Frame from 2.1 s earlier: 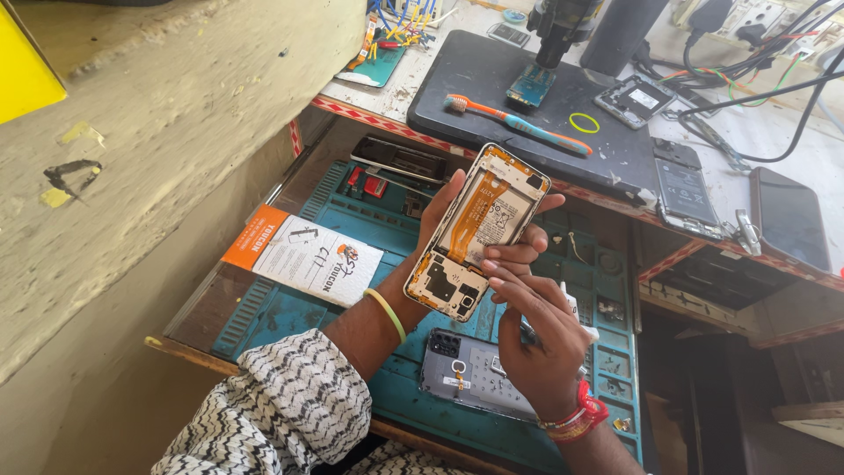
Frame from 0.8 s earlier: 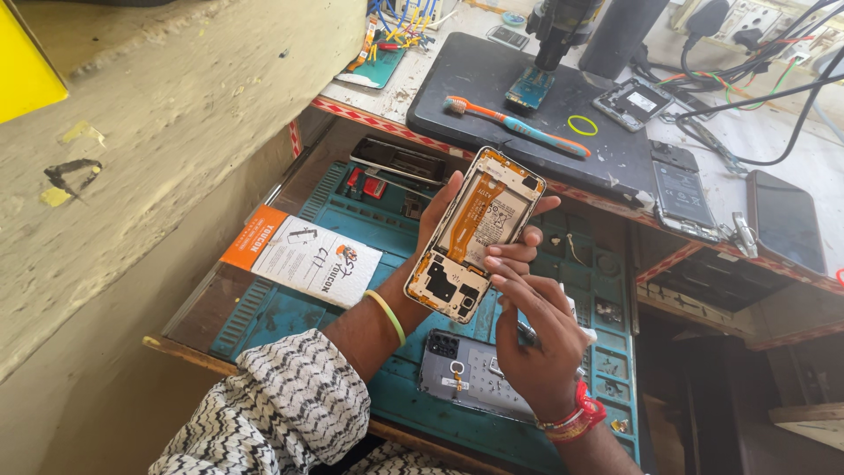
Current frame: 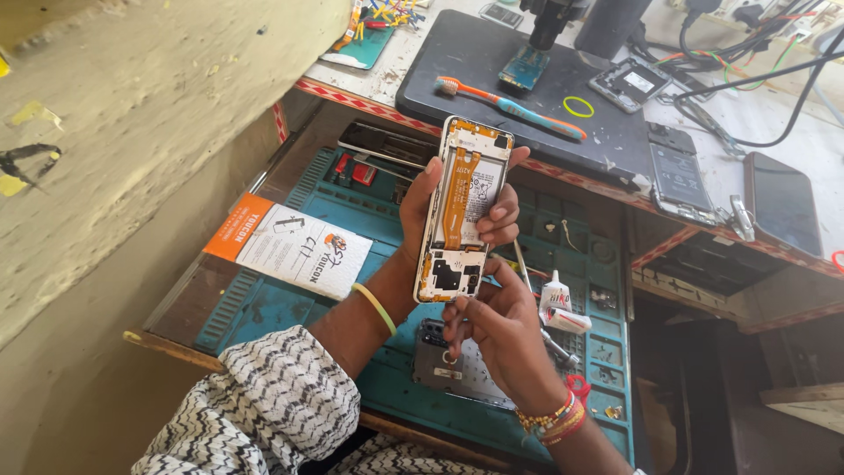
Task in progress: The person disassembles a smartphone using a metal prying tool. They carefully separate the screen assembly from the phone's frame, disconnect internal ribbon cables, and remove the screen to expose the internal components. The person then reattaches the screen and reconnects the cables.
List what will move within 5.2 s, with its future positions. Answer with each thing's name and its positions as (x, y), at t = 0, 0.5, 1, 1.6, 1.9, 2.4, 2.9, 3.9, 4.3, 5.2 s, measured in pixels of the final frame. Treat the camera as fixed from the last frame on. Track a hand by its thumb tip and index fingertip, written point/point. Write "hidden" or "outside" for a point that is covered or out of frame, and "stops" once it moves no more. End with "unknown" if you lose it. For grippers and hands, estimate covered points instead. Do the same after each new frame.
smartphone with back cover removed: (464, 211) (468, 213) (471, 215) (472, 218) (472, 217) (460, 213) (465, 216) (509, 243) (506, 240) (516, 242)
left hand: (426, 154)/(525, 154) (435, 160)/(528, 160) (439, 161)/(534, 163) (442, 164)/(534, 165) (442, 164)/(533, 166) (422, 152)/(530, 161) (427, 157)/(535, 164) (504, 281)/(540, 199) (506, 280)/(539, 199) (553, 264)/(564, 173)
right hand: (462, 297)/(466, 275) (462, 299)/(461, 273) (459, 303)/(462, 271) (457, 302)/(461, 275) (459, 304)/(460, 272) (495, 298)/(465, 273) (476, 302)/(465, 279) (553, 259)/(524, 238) (547, 271)/(523, 242) (532, 270)/(527, 243)

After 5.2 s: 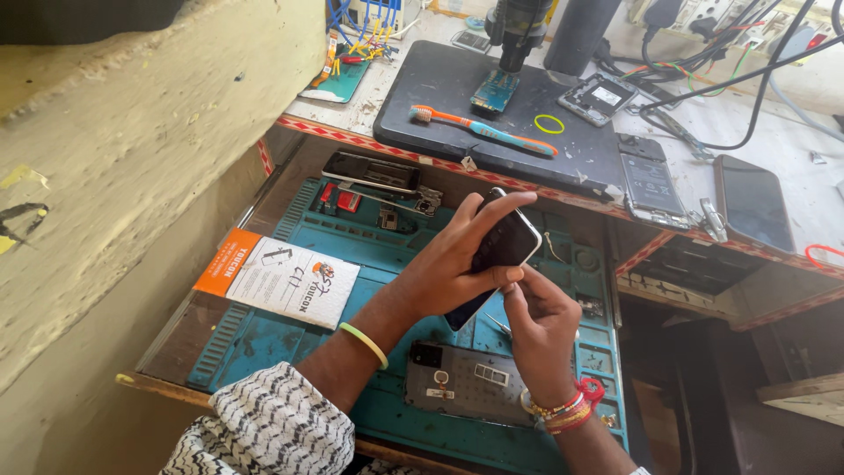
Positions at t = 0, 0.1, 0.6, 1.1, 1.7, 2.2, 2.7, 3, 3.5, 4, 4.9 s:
smartphone with back cover removed: (491, 259) (492, 259) (491, 263) (490, 264) (476, 261) (481, 263) (469, 254) (453, 257) (454, 260) (467, 262) (477, 257)
left hand: (524, 279)/(526, 191) (520, 277)/(530, 201) (504, 302)/(534, 228) (505, 305)/(534, 231) (487, 294)/(517, 194) (499, 301)/(521, 211) (482, 294)/(516, 202) (476, 287)/(507, 229) (472, 290)/(514, 237) (473, 294)/(530, 249) (449, 215)/(430, 200)
right hand: (510, 284)/(504, 258) (510, 284)/(506, 263) (528, 287)/(510, 275) (535, 286)/(513, 270) (522, 277)/(511, 249) (538, 279)/(513, 260) (525, 276)/(500, 264) (511, 285)/(493, 277) (521, 281)/(503, 284) (535, 273)/(514, 265) (509, 301)/(520, 277)

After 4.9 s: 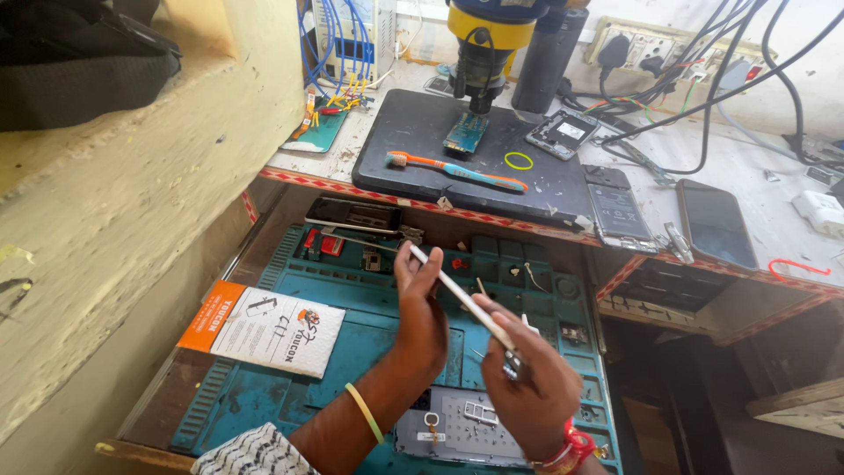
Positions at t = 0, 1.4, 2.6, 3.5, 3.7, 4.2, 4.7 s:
smartphone with back cover removed: (459, 294) (424, 275) (422, 277) (422, 287) (426, 288) (424, 288) (414, 287)
left hand: (430, 255)/(413, 239) (422, 236)/(385, 215) (422, 238)/(382, 218) (426, 249)/(390, 221) (440, 255)/(399, 222) (444, 258)/(397, 224) (418, 250)/(388, 226)
right hand: (491, 337)/(499, 313) (477, 333)/(462, 313) (476, 334)/(459, 317) (459, 345)/(447, 337) (459, 339)/(453, 336) (459, 341)/(450, 334) (449, 351)/(435, 333)

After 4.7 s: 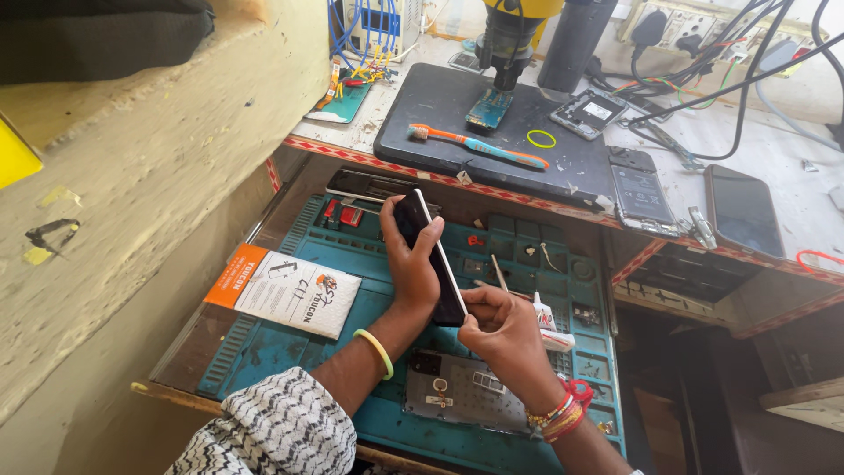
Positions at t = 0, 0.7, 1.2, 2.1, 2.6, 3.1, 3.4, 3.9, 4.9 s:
smartphone with back cover removed: (431, 257) (423, 251) (427, 252) (428, 251) (461, 227) (402, 202) (400, 201) (405, 199) (421, 207)
slim metal screwdriver tool: (505, 288) (505, 288) (505, 288) (505, 288) (505, 288) (505, 288) (503, 298) (514, 251) (463, 324)
left hand: (436, 221)/(408, 197) (403, 207)/(411, 202) (402, 194)/(478, 181) (404, 201)/(477, 184) (448, 219)/(492, 201) (401, 197)/(426, 161) (399, 197)/(422, 159) (397, 201)/(431, 154) (407, 198)/(454, 162)
right hand: (463, 321)/(451, 303) (473, 308)/(460, 282) (475, 311)/(458, 292) (478, 313)/(463, 296) (487, 289)/(513, 263) (512, 294)/(521, 277) (522, 309)/(522, 302) (516, 271)/(525, 265) (461, 334)/(452, 309)

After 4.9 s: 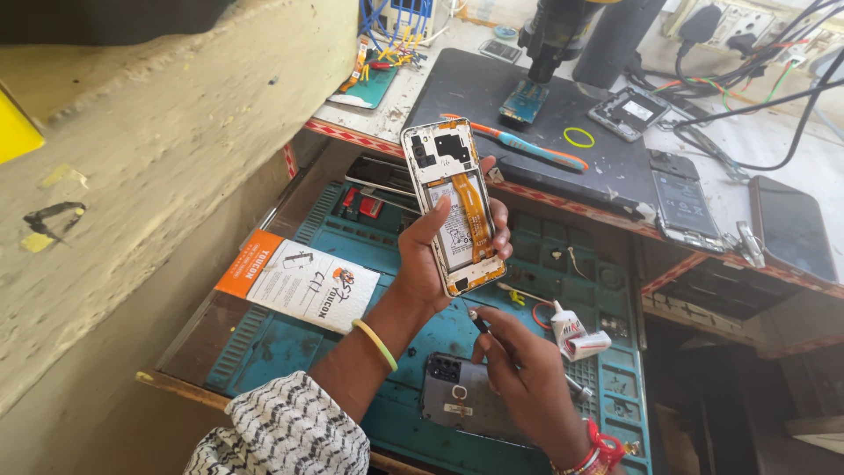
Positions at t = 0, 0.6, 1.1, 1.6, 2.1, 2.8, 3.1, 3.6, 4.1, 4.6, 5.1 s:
smartphone with back cover removed: (454, 207) (455, 208) (453, 209) (468, 223) (466, 230) (461, 220) (469, 225) (472, 229) (453, 230) (456, 226) (468, 230)
slim metal screwdriver tool: (489, 335) (488, 328) (490, 324) (535, 333) (533, 334) (529, 344) (539, 338) (535, 343) (529, 351) (537, 311) (556, 309)
left hand: (441, 197)/(491, 160) (435, 188)/(488, 159) (439, 193)/(485, 160) (484, 229)/(492, 174) (483, 233)/(483, 182) (478, 225)/(479, 169) (487, 233)/(488, 176) (489, 236)/(492, 179) (443, 211)/(468, 186) (453, 209)/(478, 186) (478, 230)/(494, 198)
right hand: (484, 344)/(476, 316) (486, 341)/(480, 319) (489, 335)/(483, 320) (501, 325)/(507, 294) (502, 320)/(503, 308) (503, 331)/(503, 325) (502, 322)/(507, 302) (504, 323)/(506, 316) (488, 344)/(485, 315) (520, 312)/(525, 292) (540, 305)/(538, 282)

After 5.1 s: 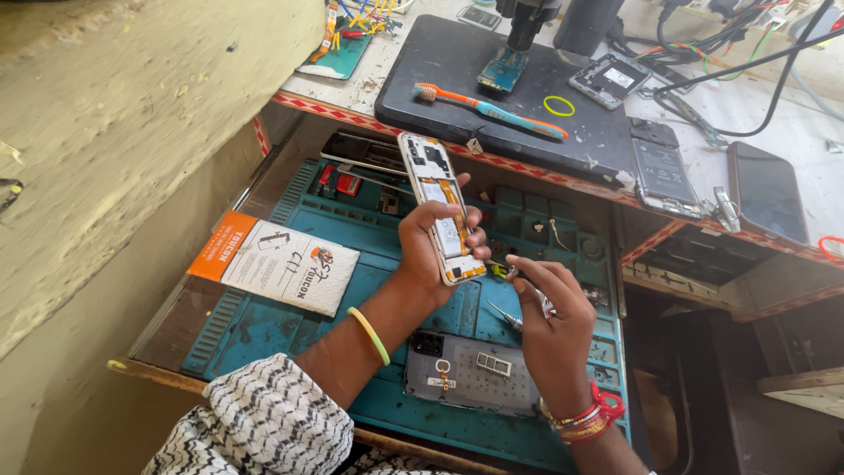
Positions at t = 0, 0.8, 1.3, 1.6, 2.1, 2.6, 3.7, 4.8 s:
smartphone with back cover removed: (442, 208) (450, 199) (454, 204) (456, 205) (453, 199) (452, 201) (434, 187) (477, 222)
slim metal screwdriver tool: (527, 284) (503, 295) (497, 298) (493, 298) (500, 295) (498, 296) (470, 301) (467, 296)
left hand: (451, 208)/(468, 175) (438, 207)/(507, 179) (442, 212)/(511, 185) (446, 218)/(510, 187) (440, 214)/(505, 179) (438, 212)/(508, 173) (409, 173)/(489, 146) (472, 190)/(469, 179)
right hand: (515, 281)/(512, 258) (495, 298)/(491, 283) (491, 300)/(485, 287) (487, 300)/(479, 286) (491, 295)/(485, 282) (487, 300)/(488, 280) (482, 304)/(473, 290) (498, 297)/(500, 259)

